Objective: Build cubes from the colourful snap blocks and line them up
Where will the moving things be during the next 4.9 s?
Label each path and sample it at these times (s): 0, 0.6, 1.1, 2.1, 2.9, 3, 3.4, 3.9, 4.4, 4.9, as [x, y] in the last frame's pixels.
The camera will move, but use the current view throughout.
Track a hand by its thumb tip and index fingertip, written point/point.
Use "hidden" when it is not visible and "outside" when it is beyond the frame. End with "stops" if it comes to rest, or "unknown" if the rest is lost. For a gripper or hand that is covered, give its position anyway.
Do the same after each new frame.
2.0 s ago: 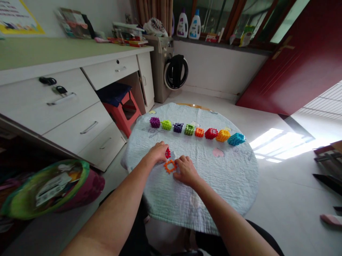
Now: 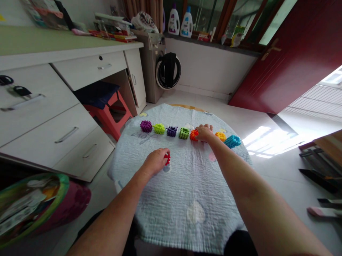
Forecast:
red snap tile: [167, 158] [171, 160] [180, 166] [209, 133] hidden hidden hidden hidden hidden hidden
left hand: [165, 159]/[170, 155] [172, 158]/[173, 153] [181, 161]/[177, 154] [178, 163]/[177, 158] [176, 175]/[175, 164] stops
right hand: [197, 137]/[196, 133] [193, 138]/[193, 131] [179, 170]/[177, 161] [211, 139]/[209, 133] [198, 189]/[196, 173] [198, 191]/[196, 177] [194, 194]/[192, 181] [196, 196]/[192, 182] [198, 208]/[193, 193] [194, 227]/[191, 206]

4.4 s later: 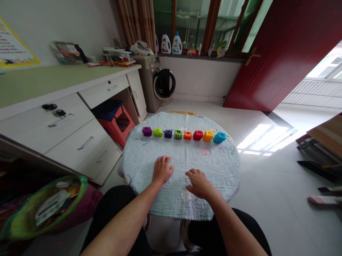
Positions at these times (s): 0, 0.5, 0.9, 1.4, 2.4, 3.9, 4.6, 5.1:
purple snap block stack: [147, 132] [147, 132] [147, 132] [147, 132] [150, 134] [170, 145] stops
lime snap block stack: [158, 132] [158, 132] [158, 132] [158, 132] [158, 132] [168, 139] [181, 147] [181, 147]
green snap block stack: [178, 134] [178, 134] [178, 134] [178, 134] [178, 134] [178, 134] [179, 134] [178, 146]
red snap block stack: [198, 135] [198, 135] [198, 135] [198, 135] [198, 135] [198, 135] [191, 143] [192, 141]
left hand: [172, 166]/[172, 159] [172, 165]/[171, 158] [172, 164]/[170, 158] [153, 143]/[149, 134] [151, 141]/[151, 135] [169, 144]/[167, 137] [180, 140]/[179, 130] [176, 150]/[179, 142]
right hand: [188, 187]/[185, 177] [183, 196]/[182, 185] [183, 184]/[181, 174] [191, 183]/[189, 175] [189, 180]/[186, 174] [194, 166]/[191, 159] [187, 143]/[190, 137] [189, 146]/[191, 141]

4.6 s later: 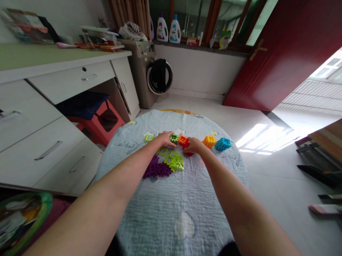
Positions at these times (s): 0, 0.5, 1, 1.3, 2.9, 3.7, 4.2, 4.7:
purple snap block stack: [156, 169] [156, 169] [153, 167] [155, 165] [159, 163] [158, 159] [152, 158] hidden
green snap block stack: [174, 139] [172, 155] [167, 169] [172, 167] hidden hidden hidden hidden
orange snap block stack: [183, 142] [183, 146] [181, 144] [177, 144] [170, 143] [170, 143] [170, 143] hidden
red snap block stack: [189, 150] [190, 149] [178, 154] [182, 176] hidden hidden hidden hidden
yellow snap block stack: [209, 142] [209, 142] [209, 142] [209, 142] [209, 142] [187, 145] hidden hidden
blue snap block stack: [223, 144] [223, 144] [223, 144] [223, 144] hidden [200, 151] hidden hidden
left hand: [175, 147]/[174, 134] [169, 162]/[173, 151] [163, 187]/[160, 160] [170, 181]/[168, 157] [182, 206]/[187, 174] [179, 198]/[176, 165] [178, 176]/[160, 152] [171, 176]/[157, 153]
right hand: [184, 151]/[188, 143] [186, 155]/[189, 149] [172, 157]/[176, 146] [171, 149]/[183, 138] unknown

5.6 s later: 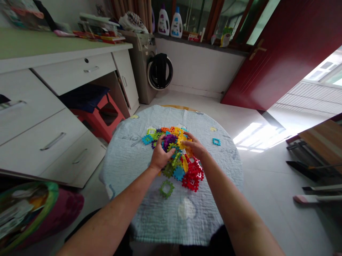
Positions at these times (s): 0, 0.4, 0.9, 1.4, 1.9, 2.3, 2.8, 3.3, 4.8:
pile of mixed colourful snap tiles: [176, 154] [174, 159] [172, 157] [180, 161] [180, 161] [180, 165] stops
left hand: [174, 148]/[166, 135] [160, 139]/[159, 135] [167, 138]/[161, 130] [183, 155]/[181, 137] [168, 176]/[172, 151] [179, 164]/[179, 143] [184, 140]/[175, 130] [187, 146]/[182, 135] [189, 158]/[187, 142]

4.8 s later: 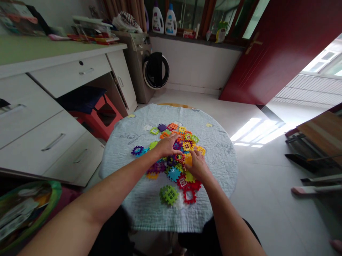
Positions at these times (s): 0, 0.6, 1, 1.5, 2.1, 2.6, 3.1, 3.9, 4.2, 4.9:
left hand: [182, 152]/[181, 138] [180, 132]/[175, 126] [172, 147]/[169, 136] [174, 151]/[173, 148] [187, 151]/[185, 141] [170, 135]/[164, 129] [182, 133]/[180, 127] [174, 177]/[175, 155] [174, 214]/[176, 175] [167, 165]/[166, 156]
right hand: [187, 164]/[188, 152] [189, 168]/[193, 153] [178, 164]/[181, 151] [198, 149]/[194, 146] [200, 156]/[199, 152] [187, 165]/[188, 156] [195, 159]/[195, 149] [193, 165]/[193, 149] [193, 199]/[192, 164] [194, 158]/[189, 151]

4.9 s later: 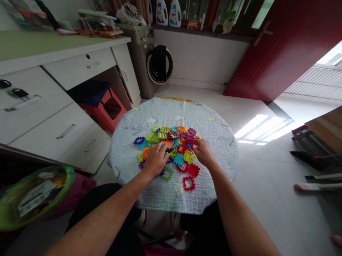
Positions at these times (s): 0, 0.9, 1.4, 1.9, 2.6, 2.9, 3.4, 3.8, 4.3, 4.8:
lime snap tile: hidden hidden hidden [191, 149] [191, 154] [200, 150] [201, 160] [201, 159] [200, 154] hidden
left hand: [169, 154]/[168, 146] [163, 157]/[158, 145] [159, 149]/[158, 141] [149, 146]/[149, 139] [149, 144]/[148, 138] [150, 145]/[149, 139] [150, 143]/[150, 138] [152, 142]/[153, 137] [169, 152]/[169, 147] [162, 148]/[165, 148]
right hand: [195, 148]/[191, 141] [193, 150]/[192, 145] [193, 145]/[193, 140] [193, 152]/[196, 148] [190, 158]/[191, 153] [206, 151]/[202, 151] [206, 166]/[204, 157] [205, 162]/[203, 156] [199, 160]/[200, 152] [176, 165]/[172, 157]

